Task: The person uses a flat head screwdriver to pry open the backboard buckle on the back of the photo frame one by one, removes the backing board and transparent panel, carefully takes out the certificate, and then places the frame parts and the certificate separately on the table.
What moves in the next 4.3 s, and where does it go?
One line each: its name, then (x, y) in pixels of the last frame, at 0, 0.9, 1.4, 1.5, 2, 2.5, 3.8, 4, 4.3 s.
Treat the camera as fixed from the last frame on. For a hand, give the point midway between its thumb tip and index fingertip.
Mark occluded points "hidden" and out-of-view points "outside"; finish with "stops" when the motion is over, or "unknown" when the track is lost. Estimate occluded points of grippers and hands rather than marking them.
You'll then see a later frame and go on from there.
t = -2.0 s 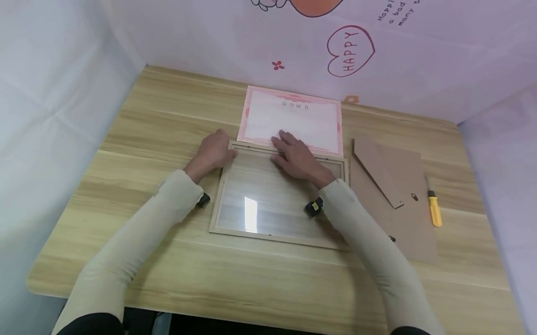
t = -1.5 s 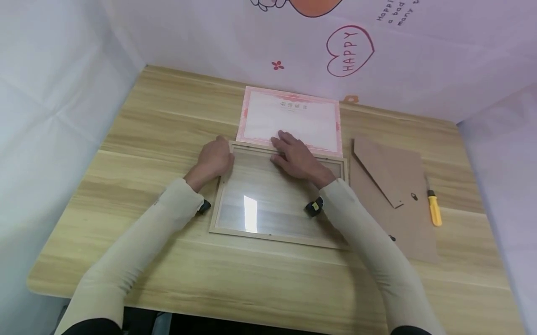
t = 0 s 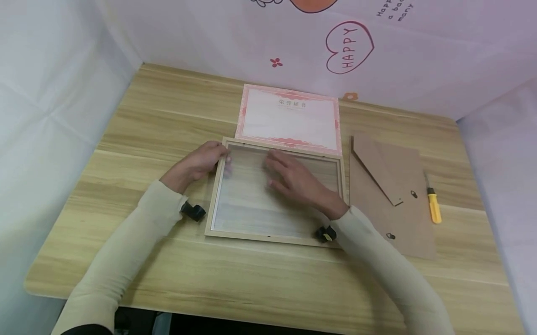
transparent panel: (276, 192) (277, 192) (276, 193) (276, 193) (277, 193) (281, 191) (298, 151) (301, 143) hidden
right hand: (272, 172) (243, 216) (239, 215) (239, 214) (240, 217) (253, 220) unknown

